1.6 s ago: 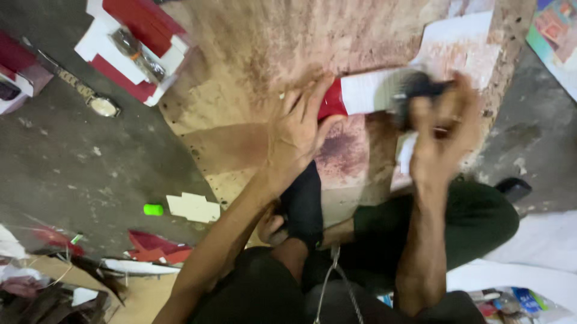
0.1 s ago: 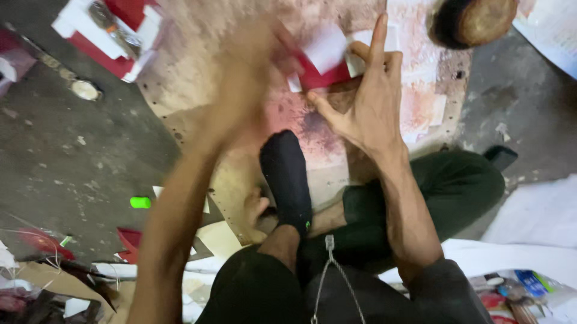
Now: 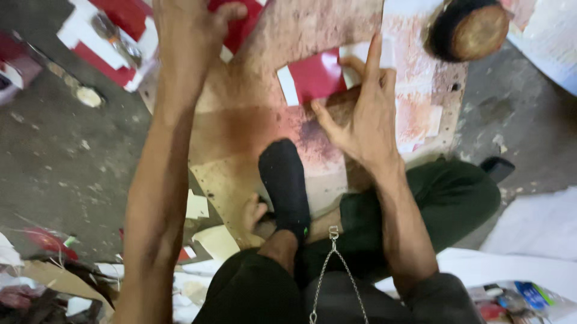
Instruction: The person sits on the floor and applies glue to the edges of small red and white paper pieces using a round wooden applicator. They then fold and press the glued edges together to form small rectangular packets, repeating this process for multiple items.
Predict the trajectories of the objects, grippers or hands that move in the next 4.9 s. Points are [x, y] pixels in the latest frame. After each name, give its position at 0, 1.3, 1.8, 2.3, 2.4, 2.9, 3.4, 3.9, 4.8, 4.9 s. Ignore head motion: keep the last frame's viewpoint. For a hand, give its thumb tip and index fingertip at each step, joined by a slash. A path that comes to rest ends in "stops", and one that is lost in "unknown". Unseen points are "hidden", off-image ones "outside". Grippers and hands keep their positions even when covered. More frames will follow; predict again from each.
stack of red and white paper pieces: [332, 73] [334, 106] [310, 128] [301, 116] [286, 127] [291, 117] [309, 116] [300, 135] [300, 123] [302, 130]
stack of red and white paper pieces: [240, 20] [217, 68] stops
left hand: [243, 13]/outside [330, 127]/[323, 77] [300, 137]/[300, 119] [283, 124]/[301, 98] [270, 127]/[280, 106] [277, 139]/[283, 114] [310, 159]/[308, 131] [299, 159]/[293, 129] [303, 159]/[296, 128] [304, 160]/[297, 129]
right hand: [315, 105]/[382, 41] [343, 126]/[347, 115] [310, 136]/[316, 136] [322, 143]/[326, 145] [385, 133]/[395, 132] [428, 95]/[448, 90] [339, 112]/[347, 95] [322, 122]/[328, 105] [319, 112]/[328, 97] [320, 114]/[328, 99]

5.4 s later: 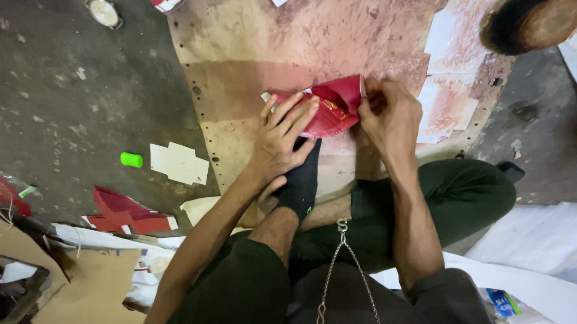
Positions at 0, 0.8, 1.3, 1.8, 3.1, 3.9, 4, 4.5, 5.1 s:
stack of red and white paper pieces: [323, 108] [317, 100] [318, 100] [311, 105] [315, 106] [316, 94] [314, 101] [317, 85] [318, 95]
left hand: [313, 138]/[316, 105] [316, 138]/[318, 101] [317, 135]/[318, 100] [319, 133]/[319, 98] [322, 134]/[318, 96] [322, 130]/[314, 95] [322, 129]/[315, 93] stops
right hand: [361, 97]/[368, 84] [344, 94]/[357, 77] [350, 90]/[359, 79] [343, 87]/[355, 74] [342, 84]/[356, 72] [346, 83]/[357, 67] [339, 90]/[353, 68] [340, 81]/[355, 63] [337, 81]/[349, 65]

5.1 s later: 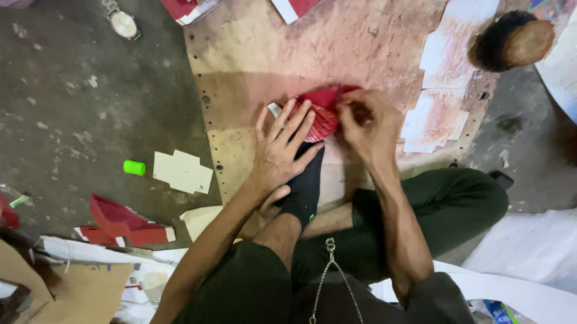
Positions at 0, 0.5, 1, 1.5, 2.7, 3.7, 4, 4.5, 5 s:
stack of red and white paper pieces: [316, 112] [317, 108] [317, 96] [317, 94] [315, 106] [313, 106] [315, 95] [312, 101] [312, 94]
left hand: [319, 141]/[313, 108] [318, 140]/[311, 104] [317, 137]/[308, 104] [317, 138]/[310, 104] [313, 137]/[304, 105] [310, 134]/[301, 103] [310, 135]/[301, 103] [310, 136]/[302, 108] [309, 133]/[296, 99]
right hand: [334, 101]/[346, 87] [335, 102]/[348, 84] [333, 94]/[345, 79] [329, 98]/[342, 83] [332, 98]/[340, 86] [319, 107]/[332, 84] [320, 100]/[333, 82] [315, 105]/[332, 80] [314, 106]/[328, 78]

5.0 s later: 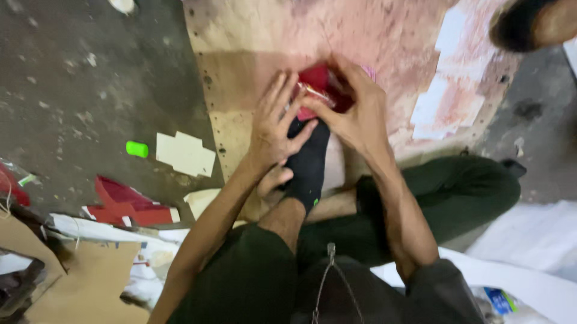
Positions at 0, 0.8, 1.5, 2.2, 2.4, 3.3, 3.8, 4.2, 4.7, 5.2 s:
stack of red and white paper pieces: [320, 89] [315, 94] [312, 86] [314, 85] [310, 86] [316, 90] [321, 90] [332, 87] [357, 90] [357, 90]
stack of red and white paper pieces: outside outside outside outside outside outside outside outside outside [327, 48]
left hand: [315, 129]/[304, 94] [313, 127]/[302, 93] [315, 129]/[300, 95] [311, 123]/[298, 91] [311, 124]/[299, 93] [313, 126]/[295, 93] [307, 118]/[291, 88] [337, 135]/[339, 94] outside unknown
right hand: [322, 101]/[337, 73] [327, 89]/[337, 73] [323, 87]/[331, 76] [325, 85]/[332, 70] [324, 85]/[333, 69] [311, 97]/[332, 65] [315, 100]/[329, 75] [346, 94]/[357, 75] [389, 92]/[405, 75] [390, 89]/[406, 73]

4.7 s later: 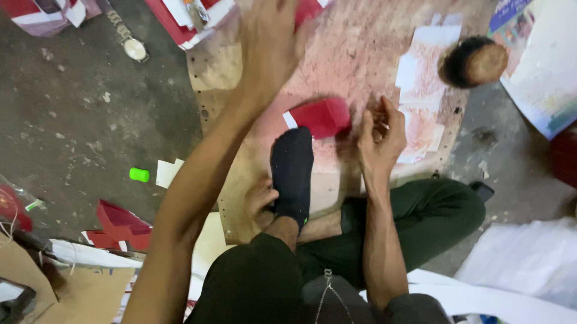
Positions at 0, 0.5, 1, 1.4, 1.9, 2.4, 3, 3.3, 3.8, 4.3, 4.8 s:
stack of red and white paper pieces: [308, 9] [314, 63] [319, 112] [318, 128] [322, 128] [311, 122] [313, 141] [312, 140] [309, 135] stops
right hand: [366, 116]/[379, 100] [366, 113]/[379, 98] [340, 120]/[342, 107] [319, 135]/[329, 143] [324, 139]/[334, 140] [347, 164]/[347, 135] [342, 129]/[353, 115] [337, 128]/[348, 116] [326, 135]/[334, 126] [329, 132]/[346, 114] [328, 128]/[340, 118]

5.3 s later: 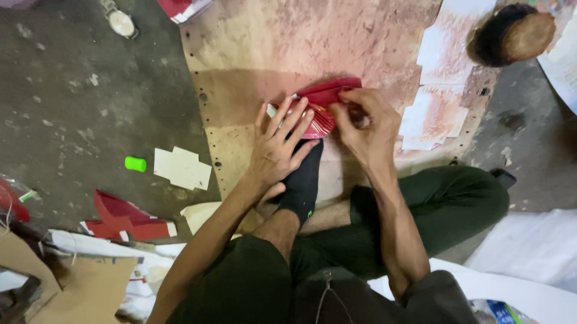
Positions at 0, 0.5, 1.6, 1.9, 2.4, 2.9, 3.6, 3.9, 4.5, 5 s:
stack of red and white paper pieces: [314, 113] [317, 102] [317, 104] [318, 112] [313, 108] [315, 102] [311, 100] [312, 106] [313, 97] [309, 96]
left hand: [316, 140]/[312, 107] [316, 136]/[313, 106] [319, 135]/[314, 103] [318, 136]/[313, 106] [317, 134]/[307, 103] [314, 130]/[307, 101] [314, 134]/[307, 100] [313, 133]/[304, 98] [311, 132]/[303, 101] [309, 130]/[301, 97]
right hand: [339, 97]/[349, 86] [340, 96]/[349, 84] [338, 95]/[349, 84] [339, 100]/[347, 86] [336, 98]/[344, 89] [326, 104]/[338, 85] [327, 94]/[337, 80] [328, 92]/[338, 77] [329, 92]/[341, 68] [324, 93]/[335, 79]

